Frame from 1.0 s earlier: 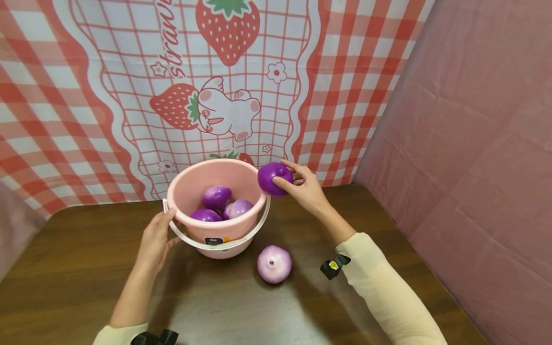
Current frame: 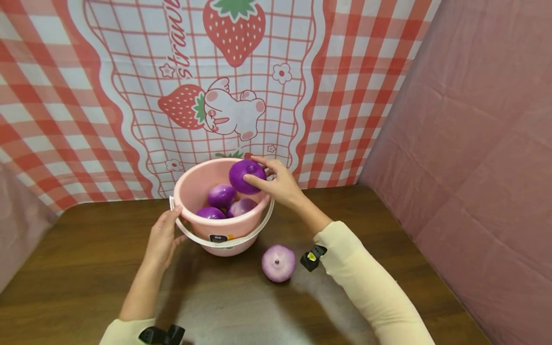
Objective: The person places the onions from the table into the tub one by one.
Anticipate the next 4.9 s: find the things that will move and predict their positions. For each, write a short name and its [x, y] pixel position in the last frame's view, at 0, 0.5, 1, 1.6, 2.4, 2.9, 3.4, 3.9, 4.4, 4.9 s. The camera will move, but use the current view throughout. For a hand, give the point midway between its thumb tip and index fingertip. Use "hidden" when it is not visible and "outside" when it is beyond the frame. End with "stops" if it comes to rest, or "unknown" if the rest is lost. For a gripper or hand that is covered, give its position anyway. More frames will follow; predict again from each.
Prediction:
dark purple onion: [247, 176] [236, 175] [230, 181] [226, 197] stops
right hand: [254, 168] [244, 167] [236, 172] [245, 174] [275, 190] [281, 213] [282, 238] [284, 250] [285, 254] [285, 255]

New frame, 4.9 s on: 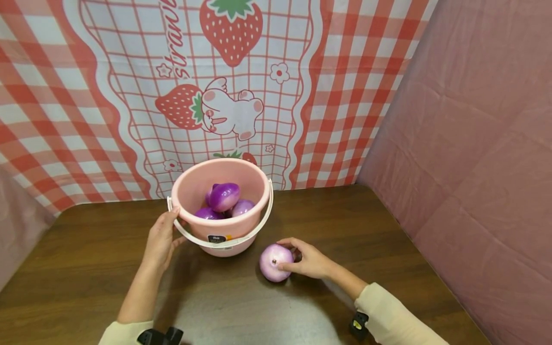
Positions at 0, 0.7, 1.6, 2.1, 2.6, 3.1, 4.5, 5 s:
pale lilac onion: [276, 263] [278, 263] [302, 225] [305, 212] [298, 192] [284, 179] [248, 170] [249, 183]
right hand: [283, 255] [284, 253] [311, 219] [315, 205] [308, 185] [294, 173] [256, 161] [261, 163]

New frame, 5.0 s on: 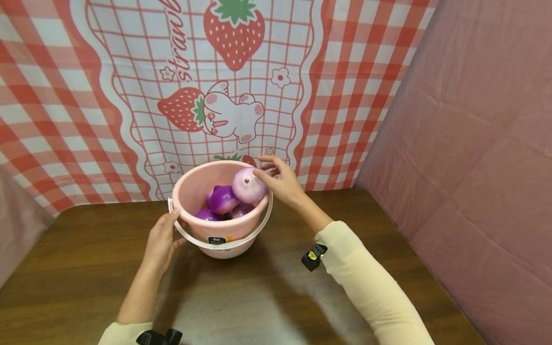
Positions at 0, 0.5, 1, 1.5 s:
right hand: [262, 165] [261, 170] [260, 175] [255, 177]

